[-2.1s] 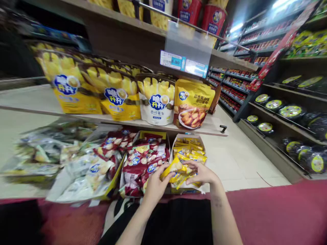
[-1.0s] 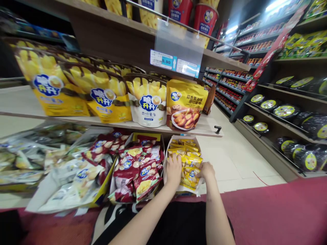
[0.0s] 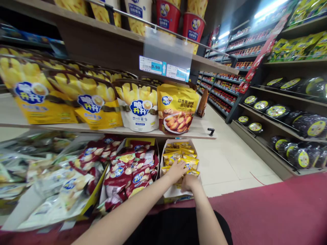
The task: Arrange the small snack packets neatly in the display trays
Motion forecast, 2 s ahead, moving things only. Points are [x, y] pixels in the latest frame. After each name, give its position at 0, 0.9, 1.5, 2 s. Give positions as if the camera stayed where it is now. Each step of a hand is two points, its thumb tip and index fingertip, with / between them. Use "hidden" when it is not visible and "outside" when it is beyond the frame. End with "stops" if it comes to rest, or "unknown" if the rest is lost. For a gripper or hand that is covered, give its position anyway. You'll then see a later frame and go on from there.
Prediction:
small yellow snack packet: [190, 170] [172, 173] [188, 176] [173, 174]
left hand: [180, 174]/[188, 170] [169, 158]/[168, 159] [179, 173]/[180, 175] [185, 184]/[189, 181]

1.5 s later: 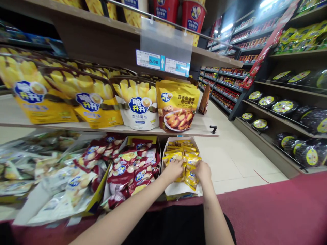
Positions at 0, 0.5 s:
small yellow snack packet: [190, 174] [175, 172]
left hand: [181, 171]/[182, 173] [187, 183]/[191, 179]

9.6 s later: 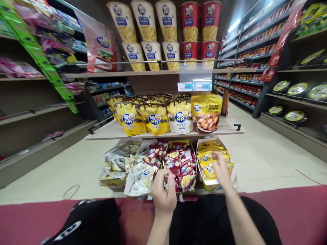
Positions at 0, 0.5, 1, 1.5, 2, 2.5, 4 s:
small dark red snack packet: [186, 170] [189, 160] [200, 152] [183, 167] [182, 166] [184, 167] [179, 162]
left hand: [169, 178]/[173, 175] [176, 163]/[168, 158] [176, 163]/[170, 157] [183, 169]/[176, 164] [184, 173]/[178, 163] [186, 177]/[186, 167] [184, 167]/[181, 165]
right hand: [208, 159]/[207, 156] [190, 164]/[193, 163] [202, 157]/[203, 155] [192, 160]/[186, 165] [190, 163]/[191, 158] [189, 168]/[188, 168] [189, 162]/[189, 158]

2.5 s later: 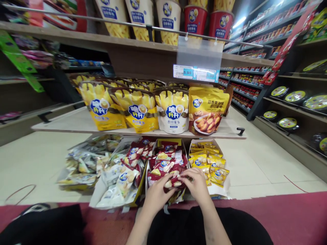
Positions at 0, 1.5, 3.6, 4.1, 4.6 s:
small dark red snack packet: [173, 180] [166, 174] [177, 195] [178, 193] [153, 188]
left hand: [174, 188]/[175, 174] [173, 177]/[169, 173] [184, 193]/[176, 185] [185, 193]/[177, 186] [168, 184]/[156, 192]
right hand: [179, 178]/[178, 178] [180, 171]/[180, 165] unknown

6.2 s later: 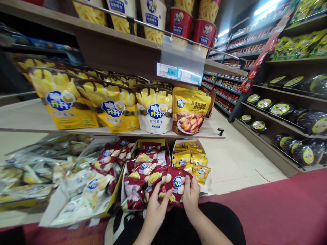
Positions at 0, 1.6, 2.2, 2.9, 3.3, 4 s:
small dark red snack packet: [176, 183] [199, 185] [196, 182] [193, 175] stops
small dark red snack packet: hidden hidden hidden hidden [133, 183] [163, 189]
left hand: [170, 190]/[166, 181] [147, 183]/[146, 176] [137, 184]/[139, 179] [129, 180]/[132, 171] [126, 180]/[129, 167] [160, 186]/[160, 176]
right hand: [187, 176]/[184, 181] [202, 183]/[199, 177] [207, 181]/[198, 169] [188, 180]/[187, 176] [184, 187]/[178, 182] [164, 203]/[165, 188]

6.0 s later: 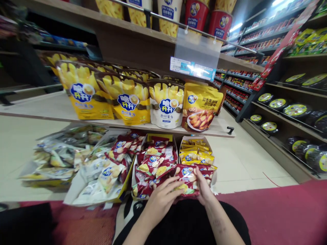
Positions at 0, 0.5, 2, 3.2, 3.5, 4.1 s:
small dark red snack packet: [187, 179] [187, 177] [204, 174] [204, 174] [204, 174] hidden
small dark red snack packet: hidden hidden [165, 179] [185, 173] [211, 159] hidden
small dark red snack packet: hidden hidden hidden hidden [149, 191] [186, 170]
left hand: [176, 195]/[185, 194] [175, 182]/[171, 181] [156, 181]/[161, 177] [172, 182]/[171, 193] [150, 193]/[151, 185] [143, 185]/[144, 186]
right hand: [194, 168]/[183, 174] [193, 171]/[194, 165] [179, 179]/[168, 188] [194, 171]/[194, 169] [216, 153]/[212, 151] [195, 164]/[193, 163]

